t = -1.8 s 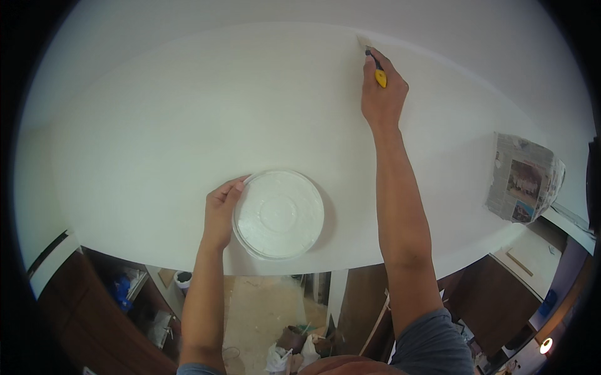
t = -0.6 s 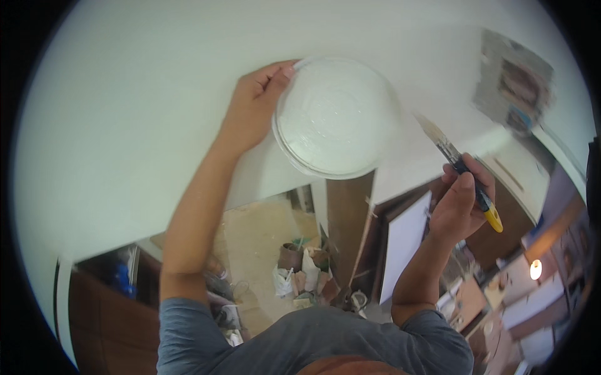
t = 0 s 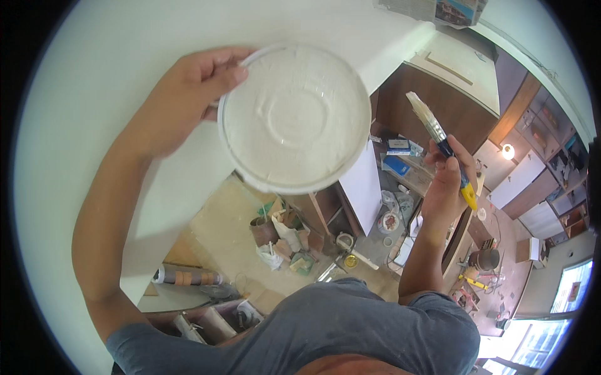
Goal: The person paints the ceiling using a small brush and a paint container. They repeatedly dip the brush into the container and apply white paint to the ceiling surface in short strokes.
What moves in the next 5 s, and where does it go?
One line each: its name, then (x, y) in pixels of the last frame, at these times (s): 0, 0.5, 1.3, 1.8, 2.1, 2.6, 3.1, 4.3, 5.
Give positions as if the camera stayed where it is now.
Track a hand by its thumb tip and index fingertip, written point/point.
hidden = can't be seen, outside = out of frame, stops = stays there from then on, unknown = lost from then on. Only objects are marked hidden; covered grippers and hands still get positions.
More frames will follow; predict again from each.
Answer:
round white plastic paint lid: (295, 118) (278, 139) (279, 137) (277, 139) (275, 135) (264, 147) (131, 260) (144, 259) (144, 256)
small paintbrush with blue and yellow handle: (443, 146) (352, 159) (330, 155) (337, 164) (343, 171) (425, 161) (342, 21) hidden hidden
left hand: (246, 65)/(259, 61) (244, 86)/(259, 87) (251, 88)/(267, 86) (251, 92)/(264, 89) (244, 80)/(262, 77) (213, 73)/(237, 73) (89, 195)/(110, 179) (100, 202)/(118, 186) (99, 201)/(119, 186)
right hand: (452, 157)/(449, 138) (353, 172)/(354, 143) (331, 166)/(329, 142) (334, 169)/(334, 147) (348, 177)/(346, 151) (440, 180)/(430, 152) (355, 23)/outside unknown

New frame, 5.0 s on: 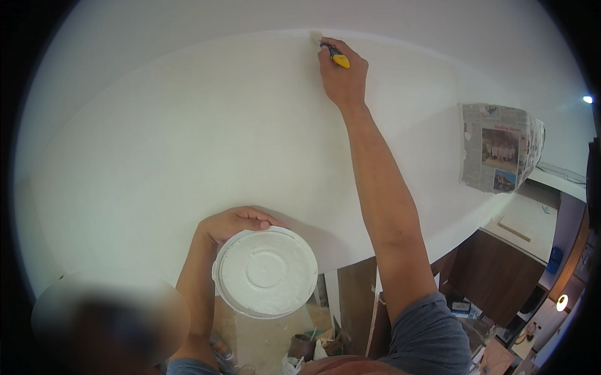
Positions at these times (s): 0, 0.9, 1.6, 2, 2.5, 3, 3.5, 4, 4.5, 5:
small paintbrush with blue and yellow handle: (331, 50) (328, 49) (323, 49) (321, 48) (316, 48) (313, 48) (307, 48) (302, 48) (298, 48) (293, 48)
right hand: (323, 49)/(324, 43) (320, 50)/(319, 44) (316, 49)/(316, 41) (313, 49)/(313, 42) (309, 50)/(308, 43) (305, 50)/(304, 43) (300, 50)/(299, 45) (295, 51)/(294, 46) (291, 51)/(289, 46) (285, 50)/(283, 45)

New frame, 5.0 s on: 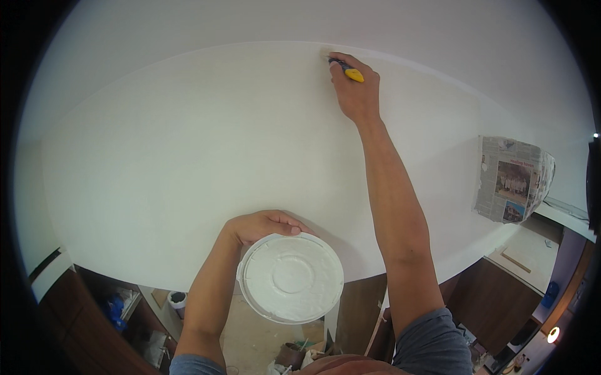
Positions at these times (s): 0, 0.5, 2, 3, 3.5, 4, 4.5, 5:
small paintbrush with blue and yellow handle: (341, 64) (389, 87) (355, 71) (350, 68) (346, 67) (342, 67) (338, 67) (336, 70)
right hand: (335, 64)/(331, 59) (382, 86)/(384, 77) (350, 72)/(353, 66) (344, 70)/(345, 65) (340, 69)/(341, 63) (336, 68)/(337, 63) (332, 68)/(334, 63) (331, 73)/(331, 65)

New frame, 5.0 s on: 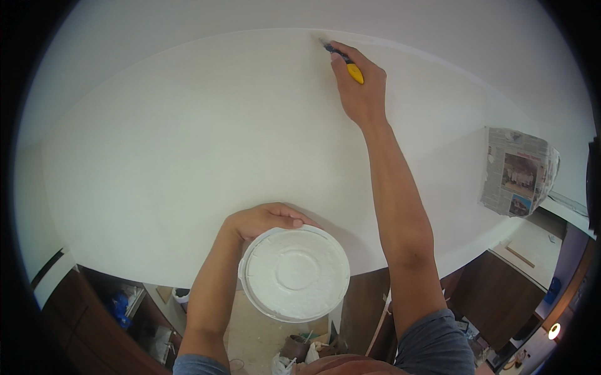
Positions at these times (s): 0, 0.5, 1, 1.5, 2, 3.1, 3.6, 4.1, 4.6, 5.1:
round white plastic paint lid: (295, 273) (294, 272) (297, 272) (296, 273) (298, 273) (317, 265) (394, 245) (393, 250) (392, 250) (387, 250)
small paintbrush with blue and yellow handle: (340, 56) (364, 66) (367, 66) (371, 68) (377, 68) (427, 150) (441, 276) (416, 272) (406, 272) (405, 296)
left hand: (303, 223)/(315, 228) (303, 222)/(314, 228) (302, 222)/(314, 227) (302, 222)/(314, 228) (302, 221)/(314, 227) (305, 218)/(319, 218) (382, 208)/(390, 206) (373, 220)/(383, 213) (378, 217)/(386, 207) (370, 223)/(379, 212)
right hand: (335, 59)/(334, 51) (360, 67)/(361, 58) (363, 69)/(365, 58) (369, 71)/(370, 62) (374, 70)/(372, 63) (418, 153)/(419, 136) (435, 282)/(443, 266) (419, 284)/(422, 266) (412, 281)/(413, 270) (404, 302)/(409, 290)

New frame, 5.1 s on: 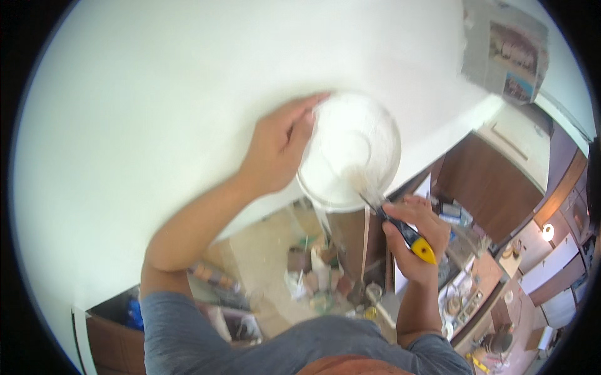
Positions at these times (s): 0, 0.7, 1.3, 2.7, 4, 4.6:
round white plastic paint lid: (348, 151) (269, 150) (250, 163) (255, 162) (260, 160) (263, 158)
small paintbrush with blue and yellow handle: (390, 218) outside outside outside outside outside
left hand: (310, 116)/(323, 96) (237, 81)/(262, 79) (237, 87)/(258, 90) (240, 88)/(261, 89) (244, 87)/(266, 87) (243, 86)/(267, 87)
right hand: (391, 226)/(394, 208) outside unknown

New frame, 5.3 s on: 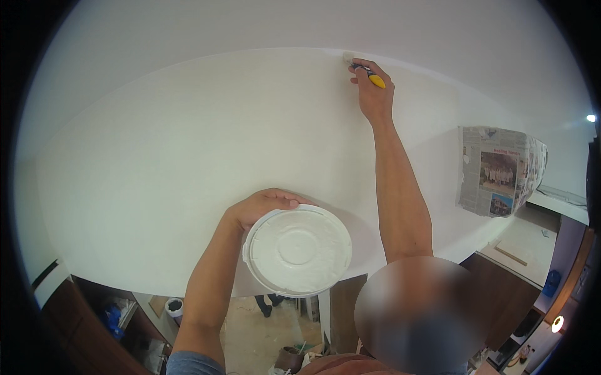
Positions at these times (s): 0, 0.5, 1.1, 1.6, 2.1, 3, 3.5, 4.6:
small paintbrush with blue and yellow handle: (364, 70) (361, 69) (357, 69) (353, 68) (347, 68) (338, 68) (335, 78) (377, 78)
right hand: (357, 68)/(353, 64) (353, 68)/(350, 64) (350, 68)/(345, 64) (345, 68)/(340, 63) (341, 68)/(334, 63) (330, 67)/(324, 63) (329, 77)/(325, 65) (369, 76)/(365, 67)

